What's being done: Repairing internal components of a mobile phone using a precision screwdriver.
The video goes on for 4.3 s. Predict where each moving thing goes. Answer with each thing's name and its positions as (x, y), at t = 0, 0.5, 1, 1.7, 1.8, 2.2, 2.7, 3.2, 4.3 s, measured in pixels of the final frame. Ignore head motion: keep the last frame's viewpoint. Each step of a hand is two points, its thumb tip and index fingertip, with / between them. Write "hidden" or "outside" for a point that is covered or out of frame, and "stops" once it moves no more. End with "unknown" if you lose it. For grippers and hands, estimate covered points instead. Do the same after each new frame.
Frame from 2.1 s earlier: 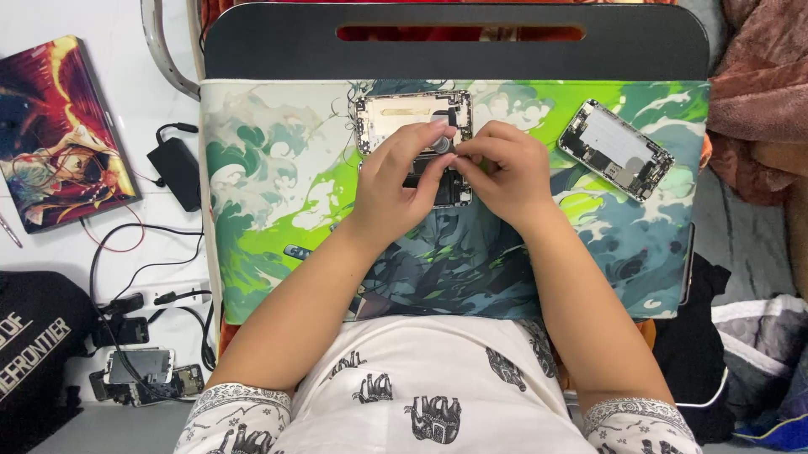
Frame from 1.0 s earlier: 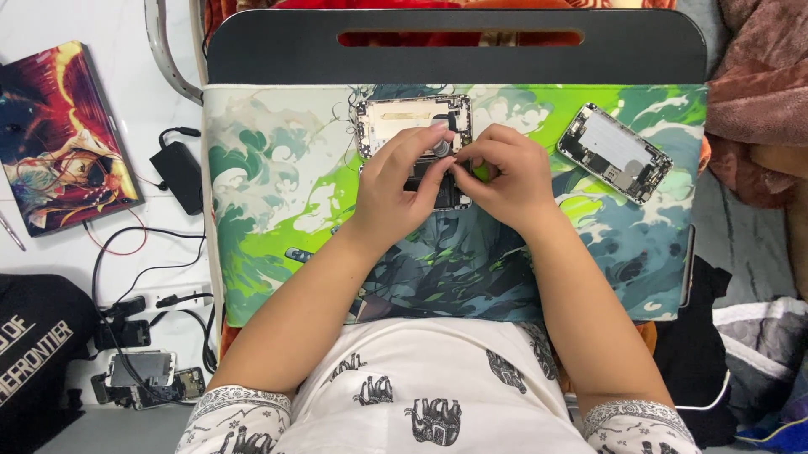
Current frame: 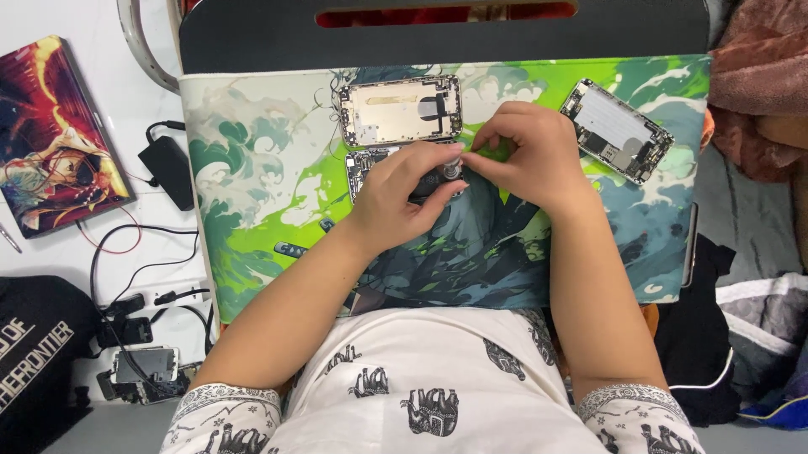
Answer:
gray precision screwdriver: (451, 169) (451, 174) (423, 147) (381, 109) (372, 100) (398, 110) (415, 125) (388, 121) (395, 144)
left hand: (464, 178)/(465, 141) (475, 195)/(485, 185) (484, 214)/(481, 209) (396, 122)/(363, 84) (387, 114)/(357, 74) (410, 127)/(388, 87) (423, 139)/(402, 99) (401, 135)/(373, 96) (411, 154)/(412, 129)
right hand: (466, 152)/(477, 147) (464, 150)/(476, 147) (462, 153)/(476, 150) (460, 144)/(471, 144) (462, 137)/(467, 141) (436, 144)/(438, 140) (442, 140)/(439, 139) (449, 143)/(447, 133) (459, 142)/(468, 144)

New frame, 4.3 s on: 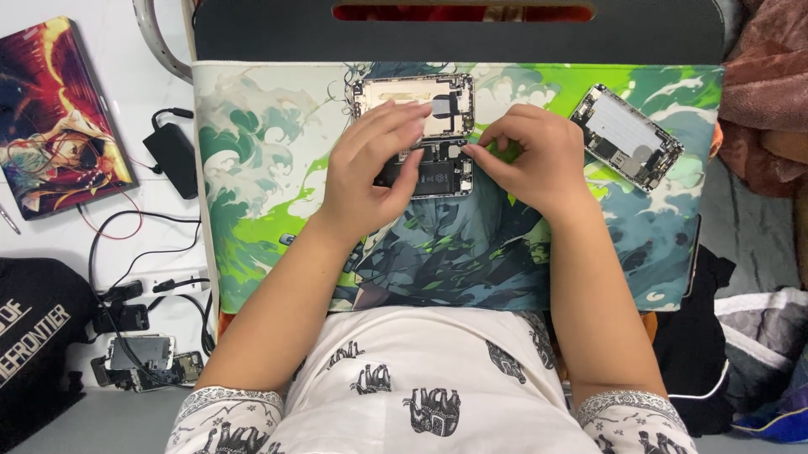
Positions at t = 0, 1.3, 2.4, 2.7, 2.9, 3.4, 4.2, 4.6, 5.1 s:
gray precision screwdriver: (410, 139) (401, 123) (407, 140) (406, 142) (408, 140) (412, 146) (412, 130) (403, 119) (419, 121)
left hand: (425, 150)/(429, 124) (404, 138)/(397, 99) (392, 158)/(416, 129) (394, 158)/(424, 119) (413, 153)/(429, 115) (427, 157)/(399, 122) (428, 152)/(399, 99) (411, 135)/(380, 87) (426, 137)/(409, 89)
right hand: (472, 141)/(481, 144) (467, 144)/(480, 148) (471, 141)/(480, 142) (472, 141)/(480, 142) (473, 142)/(481, 142) (444, 153)/(439, 154) (481, 124)/(480, 145) (468, 141)/(470, 141) (468, 144)/(470, 142)

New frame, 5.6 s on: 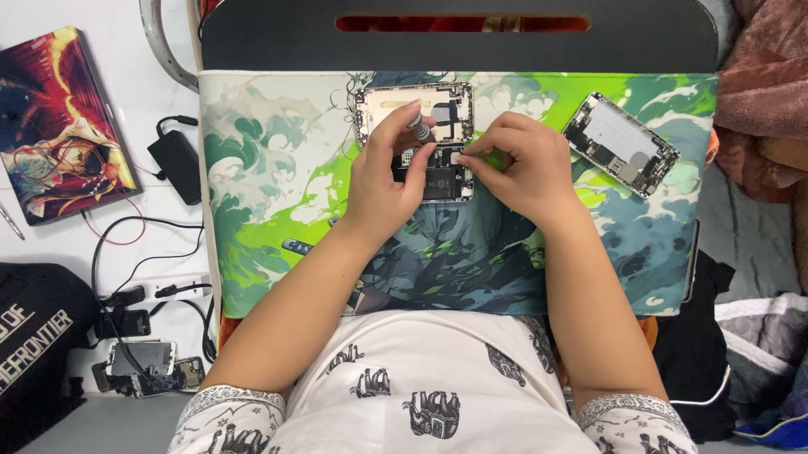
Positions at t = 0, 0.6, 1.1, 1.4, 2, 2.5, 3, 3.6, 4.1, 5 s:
gray precision screwdriver: (422, 131) (429, 136) (433, 139) (435, 141) (428, 131) (429, 133) (427, 131) (426, 131) (425, 130) (432, 144)
left hand: (429, 147)/(416, 100) (434, 151)/(431, 109) (428, 165)/(457, 127) (435, 153)/(446, 113) (431, 148)/(426, 104) (432, 148)/(427, 104) (430, 147)/(425, 104) (430, 147)/(423, 102) (430, 148)/(425, 104) (442, 158)/(418, 118)

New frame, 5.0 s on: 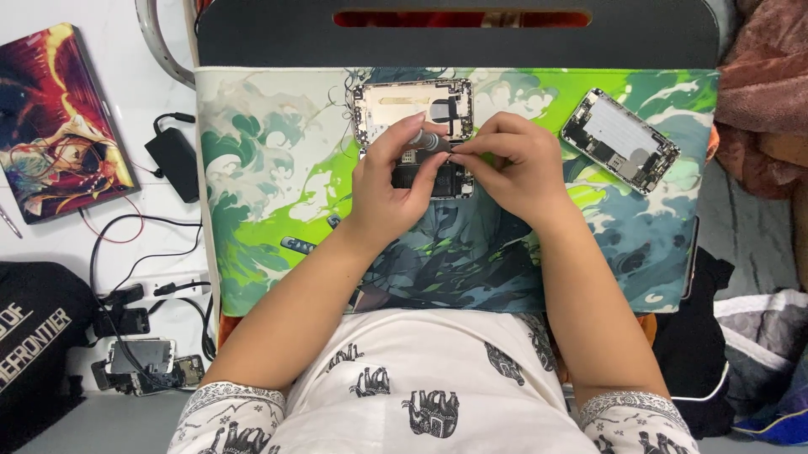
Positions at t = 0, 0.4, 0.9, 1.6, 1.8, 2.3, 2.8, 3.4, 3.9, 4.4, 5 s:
gray precision screwdriver: (431, 141) (430, 141) (432, 140) (435, 139) (437, 139) hidden hidden (434, 143) (459, 144) (468, 158) (470, 159)
left hand: (441, 155)/(416, 114) (439, 156)/(422, 115) (440, 155)/(429, 113) (441, 155)/(433, 112) (441, 156)/(435, 113) (432, 181)/(470, 157) (456, 164)/(474, 134) (446, 156)/(422, 119) (467, 158)/(465, 115) (468, 174)/(492, 137) (469, 169)/(488, 139)
right hand: (461, 150)/(456, 146) (479, 140)/(478, 137) (475, 146)/(476, 142) (471, 151)/(473, 148) (471, 150)/(473, 148) (473, 152)/(474, 150) (472, 150)/(470, 148) (482, 140)/(477, 139) (482, 147)/(484, 146) stops

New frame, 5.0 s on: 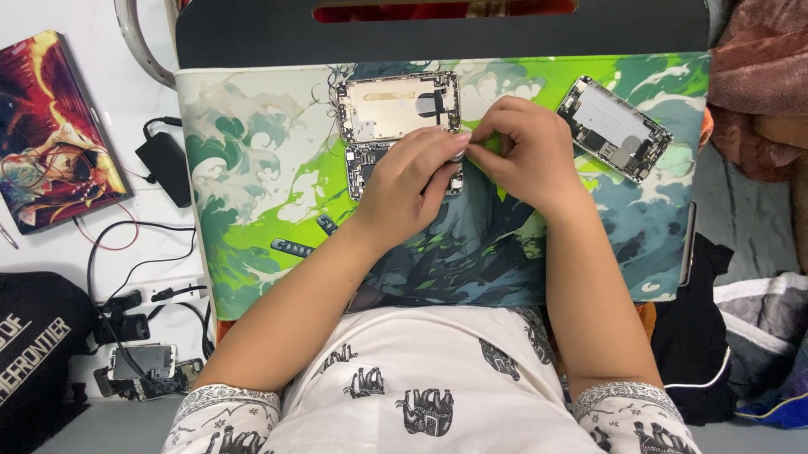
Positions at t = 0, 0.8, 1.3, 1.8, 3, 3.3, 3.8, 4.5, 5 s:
left hand: (456, 164)/(472, 133) (455, 160)/(464, 128) (439, 179)/(486, 165) (443, 170)/(485, 143) (453, 156)/(454, 116) (453, 156)/(453, 119) (436, 169)/(457, 132) (454, 160)/(459, 128) (452, 159)/(458, 122)

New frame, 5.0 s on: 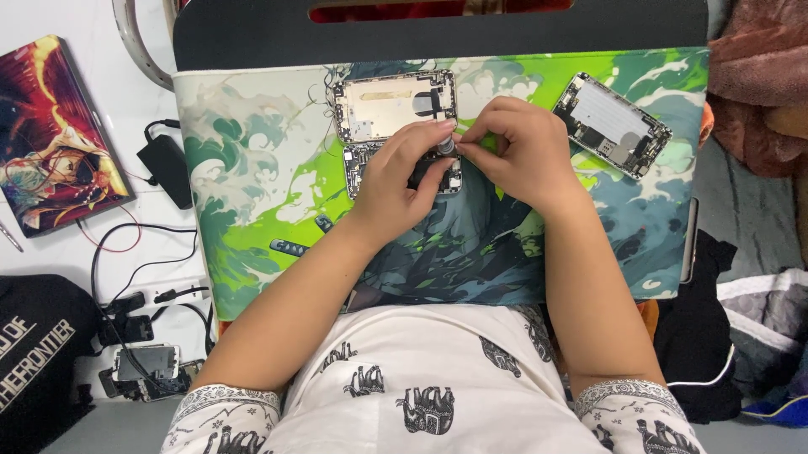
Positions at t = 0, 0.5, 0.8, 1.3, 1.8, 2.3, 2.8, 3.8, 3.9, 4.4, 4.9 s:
gray precision screwdriver: (446, 145) (445, 144) (444, 142) (443, 141) (442, 141) (443, 140) (437, 137) (433, 149) (436, 154) (441, 149) (449, 161)
left hand: (448, 157)/(452, 120) (448, 156)/(452, 118) (447, 156)/(448, 117) (445, 154)/(446, 114) (444, 154)/(445, 112) (444, 153)/(445, 112) (442, 153)/(431, 110) (445, 161)/(431, 122) (446, 166)/(435, 129) (445, 165)/(439, 123) (450, 170)/(462, 137)

